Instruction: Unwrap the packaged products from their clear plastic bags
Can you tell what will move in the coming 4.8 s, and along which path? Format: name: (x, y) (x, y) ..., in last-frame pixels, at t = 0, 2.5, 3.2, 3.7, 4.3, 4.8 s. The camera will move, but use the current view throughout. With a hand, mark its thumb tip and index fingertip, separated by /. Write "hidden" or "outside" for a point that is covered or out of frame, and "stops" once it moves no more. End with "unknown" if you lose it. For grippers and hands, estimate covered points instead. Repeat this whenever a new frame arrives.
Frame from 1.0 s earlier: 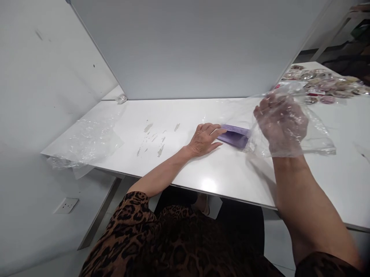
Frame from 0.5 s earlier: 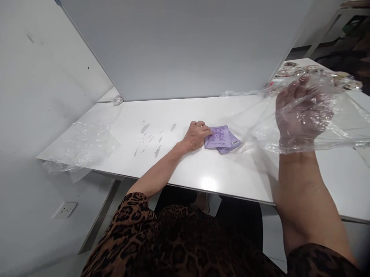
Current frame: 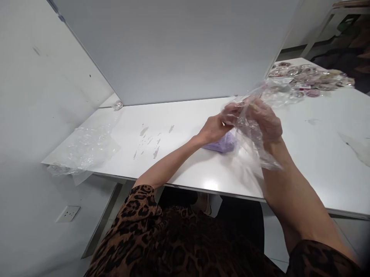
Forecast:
clear plastic bag: (254, 127) (104, 144) stops
crumpled clear plastic bag: (117, 105) (117, 108) (116, 107) (131, 100) (164, 115) (193, 134)
left hand: (237, 125)/(235, 117) (120, 111)/(112, 107) (118, 107)/(113, 107) (124, 106)/(123, 102) (154, 113)/(157, 110) (184, 124)/(186, 123)

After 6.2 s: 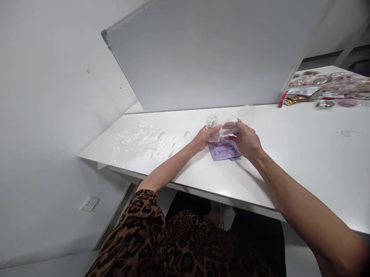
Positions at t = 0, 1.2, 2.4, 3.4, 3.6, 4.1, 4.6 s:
crumpled clear plastic bag: (220, 129) (226, 129) (213, 132) (219, 132) (224, 136) (223, 156) (207, 174)
left hand: (221, 126)/(219, 126) (214, 136)/(215, 127) (202, 125)/(216, 123) (196, 122)/(187, 118) (197, 119)/(188, 112) (211, 128)/(208, 118) (220, 137)/(218, 131)
right hand: (235, 118)/(230, 124) (246, 115)/(244, 120) (220, 133)/(226, 127) (281, 123)/(256, 140) (304, 97)/(292, 106) (218, 132)/(225, 135) (225, 124)/(231, 129)

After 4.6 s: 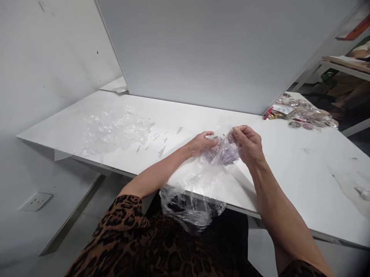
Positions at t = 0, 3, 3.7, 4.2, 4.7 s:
purple sachets: (224, 152) (224, 152) (211, 151) (219, 153) (219, 153)
crumpled clear plastic bag: (202, 177) (222, 136) (147, 129) (113, 126) (113, 126)
round gold wrapped item: hidden hidden (200, 136) (200, 135) (209, 134)
left hand: (220, 140)/(216, 133) (208, 131)/(210, 120) unknown
right hand: (235, 129)/(236, 134) (224, 119)/(214, 115) (214, 152)/(215, 146) (201, 134)/(200, 132) (206, 133)/(207, 133)

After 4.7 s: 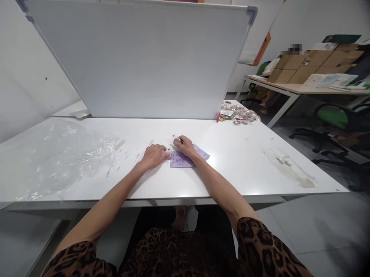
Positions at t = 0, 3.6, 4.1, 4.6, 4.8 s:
small packet with red edge: (219, 117) (232, 125) (244, 120) hidden hidden
left hand: (168, 153)/(166, 151) (178, 144)/(177, 138) stops
right hand: (175, 143)/(176, 143) (236, 124)/(237, 123) (244, 124)/(246, 123) (218, 123)/(219, 122) (203, 146)/(207, 145)

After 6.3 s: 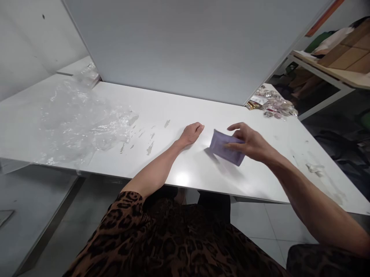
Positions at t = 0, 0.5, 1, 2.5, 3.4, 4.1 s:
purple sachets: (227, 147) (293, 126) hidden (258, 98) stops
left hand: (203, 127)/(201, 133) (203, 128)/(201, 133) (202, 129)/(201, 133) (203, 127)/(203, 131) (209, 122)/(211, 129) (212, 124)/(208, 130)
right hand: (222, 147)/(226, 137) (293, 121)/(297, 129) unknown

